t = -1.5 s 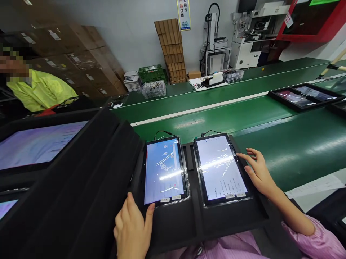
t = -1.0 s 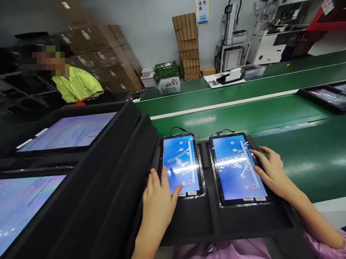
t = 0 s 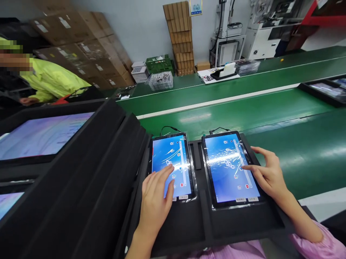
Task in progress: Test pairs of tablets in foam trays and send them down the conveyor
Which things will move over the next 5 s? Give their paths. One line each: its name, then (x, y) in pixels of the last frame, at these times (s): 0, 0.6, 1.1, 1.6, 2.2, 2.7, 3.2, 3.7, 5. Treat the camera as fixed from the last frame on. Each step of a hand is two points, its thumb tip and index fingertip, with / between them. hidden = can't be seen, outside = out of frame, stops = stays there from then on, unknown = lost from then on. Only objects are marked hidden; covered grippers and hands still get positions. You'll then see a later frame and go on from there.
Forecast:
left hand: (170, 181)/(173, 170) (147, 197)/(155, 189) (161, 180)/(150, 168) (151, 191)/(150, 176) (144, 226)/(151, 197) (139, 221)/(144, 195) unknown
right hand: (254, 166)/(243, 167) (255, 163)/(260, 164) (262, 172)/(255, 169) (244, 179)/(232, 164) (272, 186)/(251, 167) (242, 181)/(235, 170) (259, 167)/(245, 153) (254, 159)/(237, 148) (256, 159)/(243, 160)

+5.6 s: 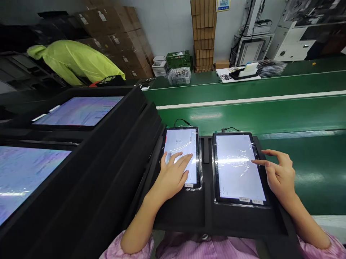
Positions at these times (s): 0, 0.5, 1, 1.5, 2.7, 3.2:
left hand: (184, 168)/(192, 154) (185, 169)/(189, 153) (164, 169)/(168, 161) (162, 170)/(168, 165) (187, 192)/(189, 168) (181, 192)/(185, 163)
right hand: (267, 162)/(251, 162) (267, 161)/(252, 162) (267, 160)/(255, 156) (240, 174)/(235, 165) (262, 171)/(250, 178) (269, 164)/(258, 166)

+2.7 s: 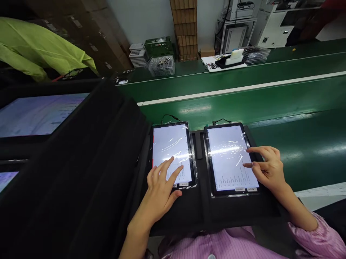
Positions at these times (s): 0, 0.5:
left hand: (182, 193)/(182, 167) (175, 194)/(177, 163)
right hand: (254, 160)/(243, 168) (260, 152)/(250, 155)

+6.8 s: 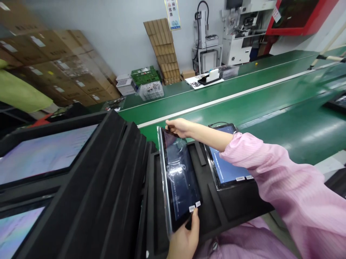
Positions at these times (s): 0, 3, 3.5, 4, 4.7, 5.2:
film-covered tablet: (180, 178) hidden (176, 179) (179, 183) (185, 194) (181, 166)
film-covered tablet: (228, 160) (228, 160) (228, 160) (228, 160) (234, 169) (224, 145)
black foam tray: (208, 184) (208, 184) (208, 184) (208, 184) (208, 184) (202, 155)
black cable with USB plug: (172, 130) hidden hidden (275, 143) (284, 146) (284, 146)
short black adapter cable: (219, 123) hidden hidden (253, 135) (260, 138) (260, 138)

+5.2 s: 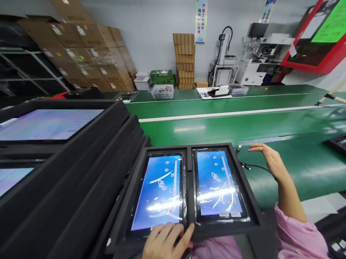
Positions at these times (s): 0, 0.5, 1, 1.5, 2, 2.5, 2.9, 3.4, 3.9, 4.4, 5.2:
film-covered tablet: (167, 169) (171, 139) (205, 123) stops
film-covered tablet: (214, 160) (211, 135) (234, 118) stops
black foam tray: (191, 166) (192, 139) (221, 121) stops
black cable with USB plug: (259, 167) (259, 167) (259, 167) (259, 167) (259, 167) (286, 173) (287, 182) (248, 149) hidden hidden hidden
short black adapter cable: (239, 158) (239, 158) (239, 158) (239, 158) (244, 155) (247, 154) (242, 156) (239, 141) (205, 131) (204, 132) (204, 135)
film-covered tablet: hidden (172, 190) (170, 188) (169, 188) (168, 184) (171, 177) (166, 177) stops
film-covered tablet: hidden (219, 184) (220, 184) (219, 185) (216, 176) (217, 176) (217, 175) (216, 175) stops
right hand: (263, 146)/(249, 152) (252, 158)/(247, 162) (235, 165)/(227, 158) (221, 152)/(224, 153) (228, 142)/(229, 142) (243, 167)/(242, 164) (244, 166)/(244, 166) (232, 141)/(235, 145) (197, 139)/(204, 140) (198, 139)/(205, 139) (198, 142)/(205, 141)

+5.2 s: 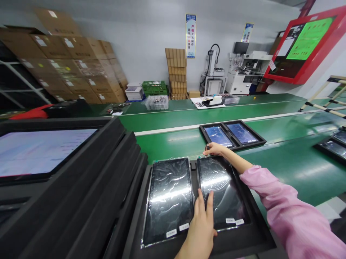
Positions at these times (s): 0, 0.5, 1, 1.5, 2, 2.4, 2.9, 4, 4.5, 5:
black cable with USB plug: hidden hidden (224, 145) (172, 152) (165, 159) (165, 159) (167, 158) (182, 156) stops
film-covered tablet: (168, 200) (168, 200) (168, 200) (173, 198) (173, 199) (173, 200) (173, 200) (172, 198) (176, 200) (176, 200)
film-covered tablet: (222, 192) (223, 193) (222, 193) (211, 204) (211, 204) (211, 204) (211, 204) (222, 190) stops
left hand: (204, 235)/(211, 193) (209, 238)/(208, 193) (206, 236)/(210, 196) (160, 228)/(153, 210) (171, 225)/(147, 209) (168, 234)/(149, 207) (168, 233)/(149, 206) (189, 164)/(183, 160) (184, 178)/(173, 166) (156, 236)/(135, 220)
right hand: (200, 155)/(207, 153) (201, 157)/(207, 155) (209, 134)/(211, 133) (156, 151)/(158, 147) (159, 160)/(164, 159) (160, 160)/(165, 159) (161, 159)/(166, 159) (231, 169)/(231, 164) (233, 168)/(232, 161) (235, 169)/(232, 160)

